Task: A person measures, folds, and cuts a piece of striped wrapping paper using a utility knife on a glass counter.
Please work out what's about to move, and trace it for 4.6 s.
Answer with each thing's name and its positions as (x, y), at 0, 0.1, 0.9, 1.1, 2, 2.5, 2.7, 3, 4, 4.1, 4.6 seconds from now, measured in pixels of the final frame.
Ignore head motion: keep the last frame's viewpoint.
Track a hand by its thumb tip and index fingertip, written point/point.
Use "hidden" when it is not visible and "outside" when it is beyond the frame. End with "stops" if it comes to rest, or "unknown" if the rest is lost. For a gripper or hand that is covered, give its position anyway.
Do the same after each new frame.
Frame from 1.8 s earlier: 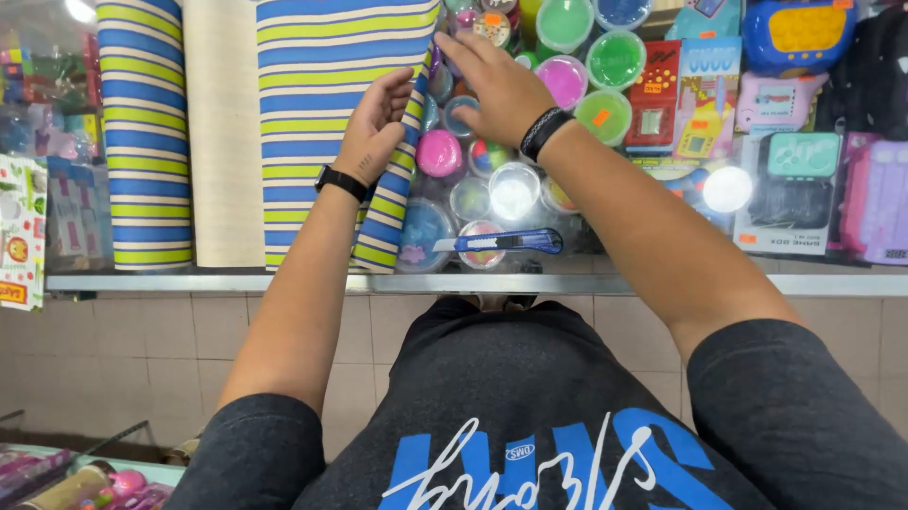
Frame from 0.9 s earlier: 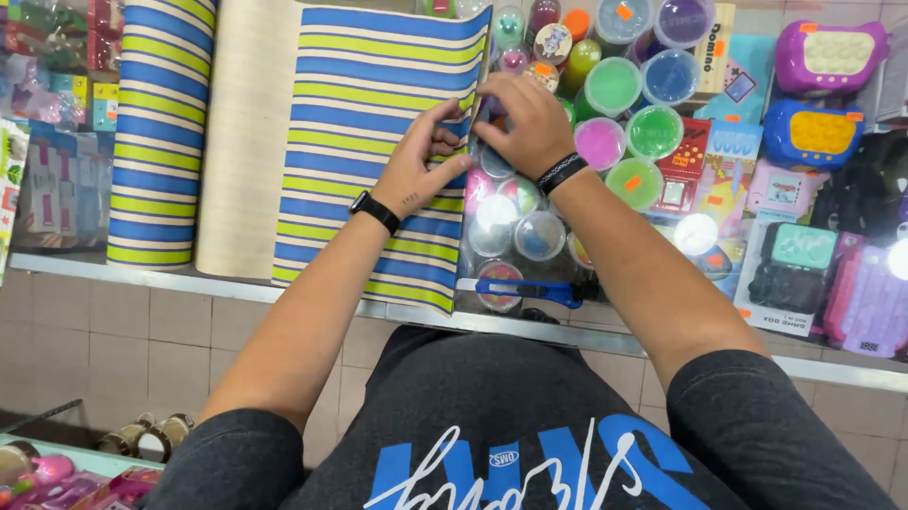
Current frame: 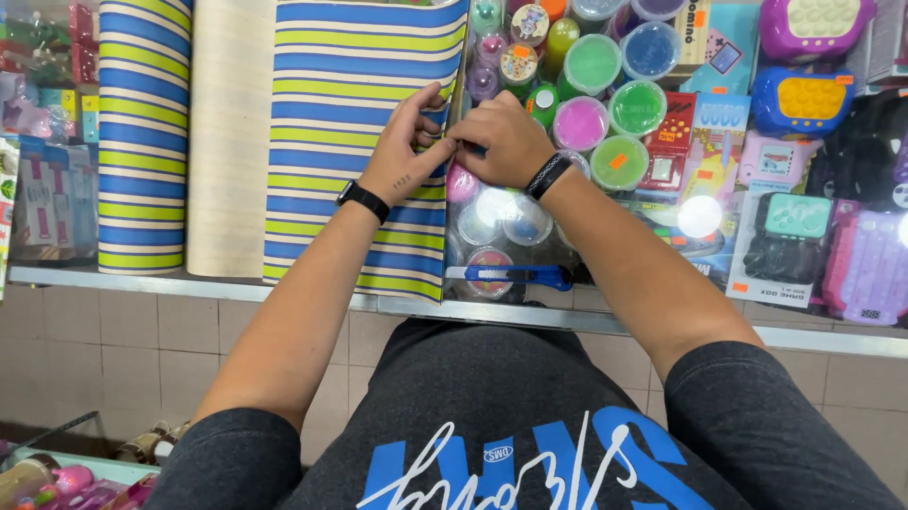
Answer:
blue utility knife: (511, 273) (511, 273) (515, 270) (504, 272) (498, 305) (498, 304) (500, 302) (499, 301) (500, 246) (502, 239) (507, 224)
folded striped wrapping paper piece: (362, 142) (362, 144) (359, 156) (358, 163) (359, 172) (359, 171) (360, 171) (361, 171) (369, 164) (368, 165) (368, 156)
left hand: (452, 139)/(439, 84) (443, 138)/(438, 84) (440, 136)/(443, 92) (442, 136)/(443, 95) (448, 135)/(452, 119) (453, 138)/(455, 107) (453, 138)/(455, 111) (452, 139)/(455, 104) (465, 157)/(470, 132) (465, 156)/(470, 132) (459, 183)/(469, 149)
right hand: (455, 147)/(454, 146) (455, 151)/(446, 138) (540, 284)/(536, 269) (527, 285)/(517, 275) (531, 321)/(517, 312) (530, 317)/(519, 312) (531, 315)/(521, 308) (529, 315)/(519, 307) (514, 261)/(510, 243) (516, 252)/(510, 231) (521, 239)/(516, 214)

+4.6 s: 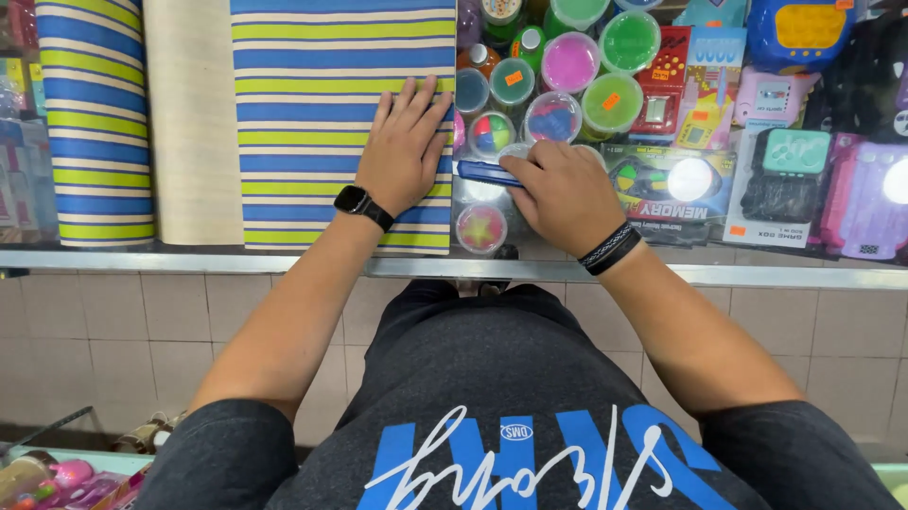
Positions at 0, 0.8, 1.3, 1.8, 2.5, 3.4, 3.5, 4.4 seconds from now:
blue utility knife: (497, 174) (524, 187) (528, 185) (527, 185) (522, 193) (514, 190) (518, 186) (520, 177)
folded striped wrapping paper piece: (345, 106) (365, 112) (365, 110) (367, 112) (354, 108) (353, 111) (348, 111) (363, 107)
left hand: (444, 133)/(453, 95) (463, 158)/(479, 109) (459, 169)/(472, 106) (455, 167)/(472, 106) (266, 99)/(257, 108) (258, 93)/(259, 104) (259, 98)/(253, 107) (467, 160)/(474, 112)
right hand: (513, 189)/(506, 162) (523, 196)/(528, 175) (525, 197)/(528, 172) (525, 196)/(528, 176) (518, 206)/(519, 181) (516, 207)/(510, 179) (522, 204)/(515, 176) (519, 193)/(513, 169)

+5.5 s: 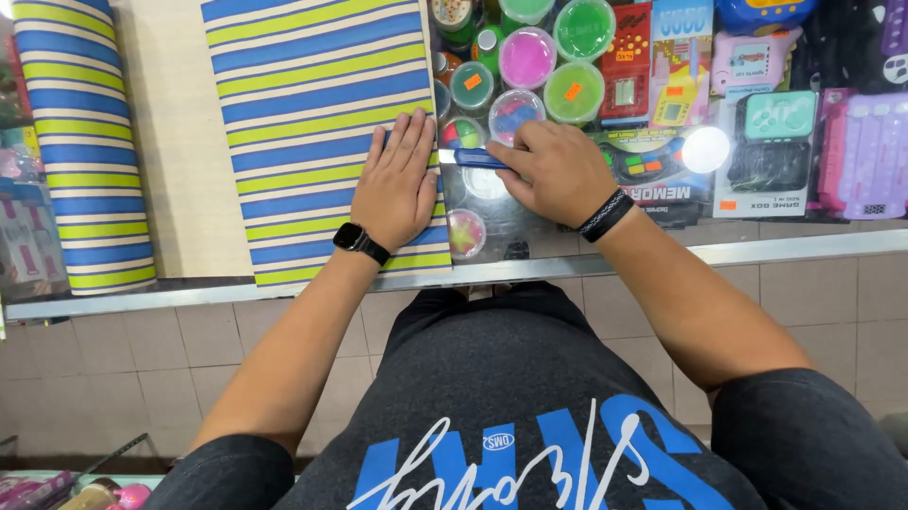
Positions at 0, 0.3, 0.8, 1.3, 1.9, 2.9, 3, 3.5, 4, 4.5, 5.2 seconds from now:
blue utility knife: (490, 159) (491, 153) (508, 124) (724, 54) (752, 62) stops
folded striped wrapping paper piece: (329, 133) (329, 133) (330, 136) (341, 136) (603, 101) (565, 124) (619, 134) (558, 138) (567, 94) (605, 81) (616, 88)
left hand: (434, 173)/(435, 122) (444, 181)/(434, 122) (457, 188)/(434, 121) (288, 150)/(220, 131) (449, 101)/(477, 59) (417, 195)/(428, 131) (418, 196)/(430, 131) (427, 198)/(436, 140) (460, 112)/(460, 97) (520, 120)/(482, 64) (503, 102)/(495, 54)
right hand: (501, 170)/(491, 149) (503, 164)/(493, 143) (518, 139)/(515, 110) (731, 109)/(762, 64) (499, 322)/(526, 211) (638, 283)/(640, 256) (699, 300)/(713, 262) (628, 267)/(641, 258) (713, 201)/(770, 201) (760, 115)/(760, 86) (759, 134)/(769, 102)

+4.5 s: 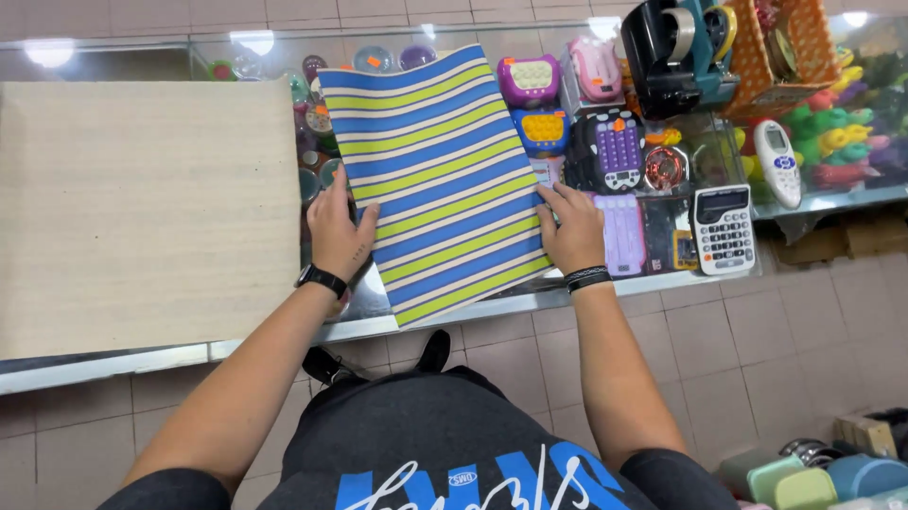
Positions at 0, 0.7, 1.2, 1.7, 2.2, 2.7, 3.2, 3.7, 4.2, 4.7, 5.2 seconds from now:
blue utility knife: (534, 175) (534, 175) (593, 154) (589, 162) stops
folded striped wrapping paper piece: (440, 181) (447, 186) (448, 184) (448, 181) (454, 200) (461, 230) (407, 269) (388, 285) (428, 247) (504, 244) (525, 241)
left hand: (376, 204)/(343, 162) (360, 190)/(353, 156) (326, 212)/(299, 184) (250, 213)/(183, 187) (355, 278)/(348, 216) (354, 341)/(363, 272) (322, 294)/(319, 275) (325, 326)/(274, 284) (333, 277)/(277, 287) (406, 278)/(339, 304) (457, 295)/(387, 326)
right hand: (542, 207)/(538, 189) (544, 220)/(544, 199) (571, 200)/(600, 181) (524, 278)/(530, 226) (528, 312)/(517, 280) (533, 326)/(528, 319) (536, 401)/(536, 394) (486, 370)/(515, 375) (500, 344)/(545, 320) (636, 323)/(677, 249) (710, 290)/(690, 225)

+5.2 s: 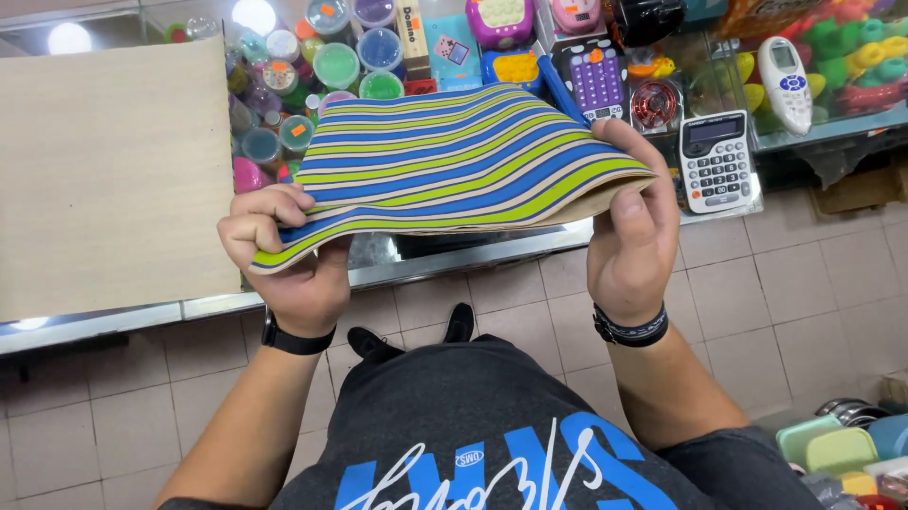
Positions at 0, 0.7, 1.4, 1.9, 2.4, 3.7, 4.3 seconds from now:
folded striped wrapping paper piece: (454, 167) (478, 176) (490, 190) (475, 178) (466, 165) (469, 150) (457, 145)
left hand: (357, 216)/(282, 249) (410, 249)/(335, 270) (437, 297)/(395, 249) (426, 362)/(343, 243) (396, 309)/(325, 226) (329, 272)/(326, 181) (327, 181)/(333, 182)
right hand: (629, 194)/(616, 127) (638, 183)/(654, 132) (654, 153)/(648, 168) (645, 127)/(642, 148) unknown

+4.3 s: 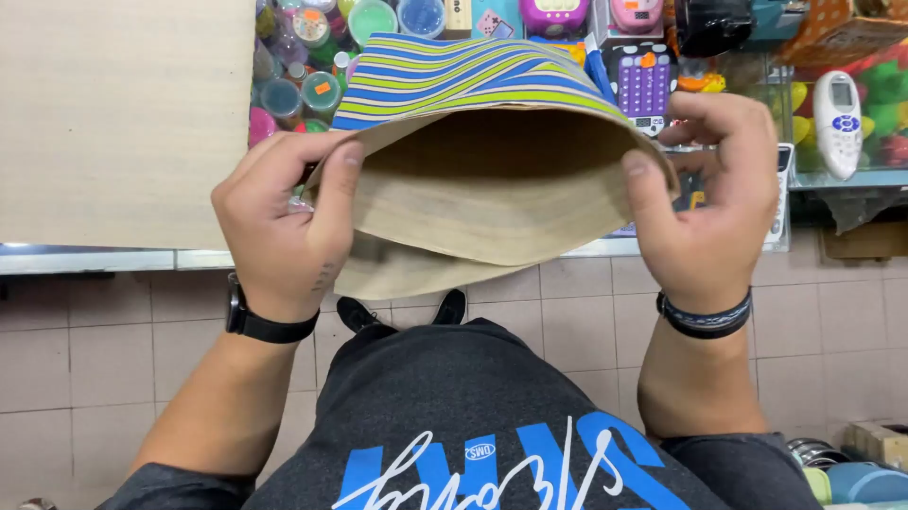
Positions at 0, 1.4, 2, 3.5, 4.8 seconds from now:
blue utility knife: (597, 71) (597, 71) (597, 71) (478, 230) (484, 234)
folded striped wrapping paper piece: (490, 127) (449, 86) (383, 94) (373, 86) (365, 79)
left hand: (347, 145)/(353, 147) (383, 195)/(387, 190) (411, 212)/(450, 167) (441, 186)/(457, 144) (467, 187)/(483, 160)
right hand: (645, 154)/(675, 109) (545, 174)/(561, 127) (481, 219)/(479, 165) (491, 272)/(492, 242) (493, 244)/(511, 236)

